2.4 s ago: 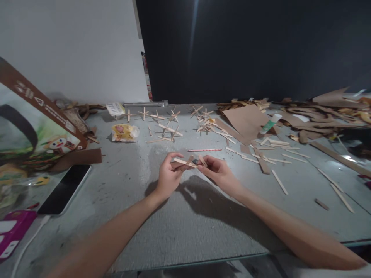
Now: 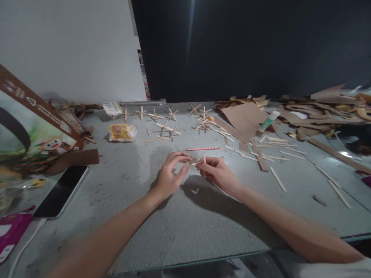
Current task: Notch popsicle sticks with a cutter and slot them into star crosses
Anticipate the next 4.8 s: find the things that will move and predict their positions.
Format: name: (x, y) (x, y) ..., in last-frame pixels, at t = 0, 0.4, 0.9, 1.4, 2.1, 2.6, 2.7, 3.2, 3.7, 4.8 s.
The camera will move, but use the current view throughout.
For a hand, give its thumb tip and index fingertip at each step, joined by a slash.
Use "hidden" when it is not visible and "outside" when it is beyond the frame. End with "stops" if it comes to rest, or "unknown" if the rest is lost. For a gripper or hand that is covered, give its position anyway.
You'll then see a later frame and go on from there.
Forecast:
notched wooden popsicle stick: (190, 161) (188, 162) (179, 156) (182, 165) (183, 170) (185, 171) (185, 171) (185, 170) (186, 171) (186, 167)
notched wooden popsicle stick: (204, 161) (203, 162) (197, 174) (199, 154) (197, 159) (196, 161) (197, 158) (195, 156) (194, 158) (187, 162)
left hand: (189, 164)/(191, 162) (192, 164)/(189, 167) (184, 157)/(182, 161) (189, 165)/(190, 167) (192, 169)/(194, 171) (192, 170)/(194, 173) (192, 170)/(194, 172) (192, 168)/(194, 171) (193, 169)/(195, 173) (194, 166)/(193, 169)
right hand: (196, 163)/(199, 170) (194, 167)/(198, 173) (189, 181)/(198, 181) (204, 156)/(202, 157) (201, 158)/(203, 164) (200, 159)/(205, 165) (201, 158)/(204, 164) (202, 158)/(202, 162) (200, 156)/(202, 163) (192, 163)/(193, 167)

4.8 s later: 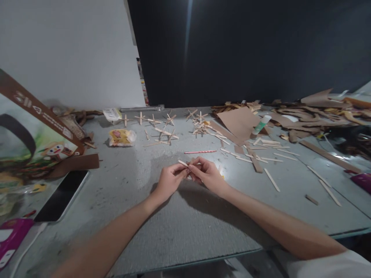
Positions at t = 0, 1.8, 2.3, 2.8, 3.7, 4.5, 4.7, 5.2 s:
notched wooden popsicle stick: (184, 170) (175, 152) (175, 152) (175, 151) (177, 154) (184, 158) (185, 159) (186, 160)
notched wooden popsicle stick: (185, 164) (176, 156) (176, 156) (174, 156) (178, 158) (183, 162) stops
notched wooden popsicle stick: (179, 179) (179, 179) (179, 179) (179, 179) (199, 154) (195, 157) stops
left hand: (191, 168)/(191, 172) (178, 157)/(177, 162) (177, 158)/(176, 162) (176, 157)/(175, 161) (181, 160)/(179, 162) (184, 164)/(185, 168) stops
right hand: (189, 165)/(190, 169) (219, 228)/(209, 204) unknown

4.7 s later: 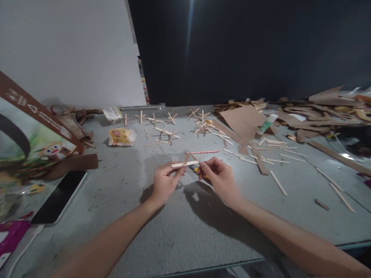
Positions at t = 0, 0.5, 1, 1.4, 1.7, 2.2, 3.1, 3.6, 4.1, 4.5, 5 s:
notched wooden popsicle stick: (186, 160) (187, 161) (185, 159) (183, 158) (182, 157) (179, 156) (186, 158) (187, 159) (188, 160) (191, 163) (193, 165)
notched wooden popsicle stick: (197, 160) (198, 161) (195, 159) (195, 159) (196, 162) (194, 157) (197, 162) (195, 166) (194, 168) stops
left hand: (186, 166)/(187, 170) (186, 167)/(188, 171) (183, 166)/(184, 168) (185, 165)/(185, 167) (188, 165)/(187, 165) (185, 163)/(184, 164) (188, 166)/(186, 168) (188, 167)/(187, 169) (191, 170)/(189, 171) (193, 172)/(193, 174) (195, 174)/(195, 176)
right hand: (200, 162)/(202, 170) (200, 163)/(203, 170) (199, 166)/(199, 168) (201, 165)/(197, 166) (202, 166)/(197, 170) (203, 162)/(200, 160) (204, 163)/(201, 165) (202, 164)/(200, 166) (199, 166)/(197, 169) (196, 171)/(195, 171) (197, 170)/(198, 174)

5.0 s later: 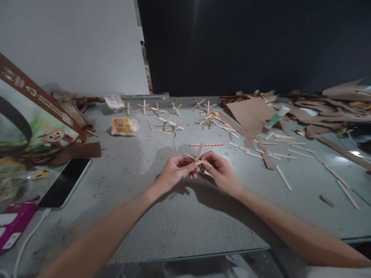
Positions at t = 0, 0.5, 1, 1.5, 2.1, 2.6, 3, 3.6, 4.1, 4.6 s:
notched wooden popsicle stick: (195, 159) (197, 160) (198, 159) (199, 158) (204, 155) (204, 156) (200, 156) (202, 157) (205, 160) (206, 161)
notched wooden popsicle stick: (199, 162) (198, 164) (200, 162) (200, 161) (204, 152) (204, 153) (200, 158) (200, 157) (204, 159) (203, 162)
left hand: (200, 165)/(199, 167) (202, 164)/(198, 164) (201, 162)/(190, 157) (200, 161)/(194, 156) (201, 162)/(198, 157) (202, 163)/(200, 159) (201, 163)/(192, 148) (201, 163)/(192, 151) (204, 164)/(191, 154) (203, 164)/(190, 155)
right hand: (202, 161)/(202, 165) (202, 165)/(199, 164) (203, 161)/(203, 162) (201, 162)/(203, 164) (206, 155)/(207, 157) (206, 157)/(206, 159) (205, 161)/(208, 155) (206, 161)/(208, 161) (207, 162)/(212, 163) (207, 163)/(212, 165)

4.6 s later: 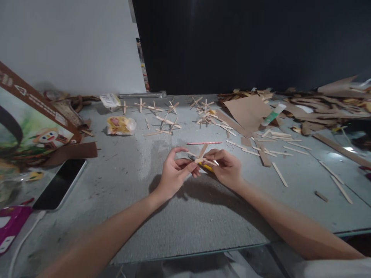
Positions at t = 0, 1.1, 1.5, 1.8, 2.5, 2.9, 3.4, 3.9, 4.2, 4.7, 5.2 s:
notched wooden popsicle stick: (203, 160) (201, 162) (201, 162) (198, 162) (198, 162) (195, 163) (197, 161) (195, 163) (195, 163) (197, 161) (195, 160)
notched wooden popsicle stick: (200, 161) (199, 163) (198, 163) (196, 160) (195, 160) (191, 163) (197, 164) (199, 166) (202, 166) (202, 162) (200, 160)
left hand: (199, 163)/(187, 153) (200, 164)/(188, 153) (201, 163)/(191, 154) (202, 165)/(197, 155) (197, 163)/(196, 156) (195, 165)/(194, 150) (193, 163)/(197, 156) (194, 165)/(198, 159) (199, 165)/(193, 157) (202, 164)/(197, 163) (200, 163)/(198, 163)
right hand: (204, 162)/(208, 163) (204, 166)/(204, 164) (204, 166)/(202, 164) (201, 161)/(201, 161) (200, 163)/(200, 163) (202, 166)/(197, 164) (201, 163)/(198, 159) (201, 161)/(196, 157) (202, 161)/(199, 157) (204, 159)/(204, 158) (202, 158)/(199, 155)

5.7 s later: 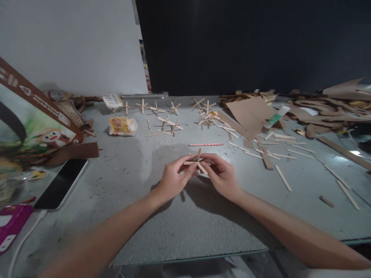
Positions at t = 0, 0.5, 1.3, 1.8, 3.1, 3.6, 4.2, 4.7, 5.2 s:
notched wooden popsicle stick: (198, 160) (198, 160) (199, 161) (200, 160) (202, 161) (203, 163) (203, 165) (206, 158) (205, 157)
notched wooden popsicle stick: (194, 163) (195, 162) (196, 164) (198, 164) (198, 164) (196, 166) (198, 169) (202, 162) (200, 161)
left hand: (198, 165)/(198, 157) (197, 164)/(199, 162) (200, 164)/(200, 165) (201, 165)/(200, 165) (203, 165)/(204, 169) (200, 167)/(202, 166) (200, 173)/(202, 168) (204, 164)/(203, 173) (202, 164)/(203, 172)
right hand: (202, 163)/(198, 158) (202, 164)/(195, 157) (202, 164)/(198, 160) (202, 165)/(200, 162) (202, 165)/(200, 162) (203, 167)/(199, 163) (206, 166)/(205, 167) stops

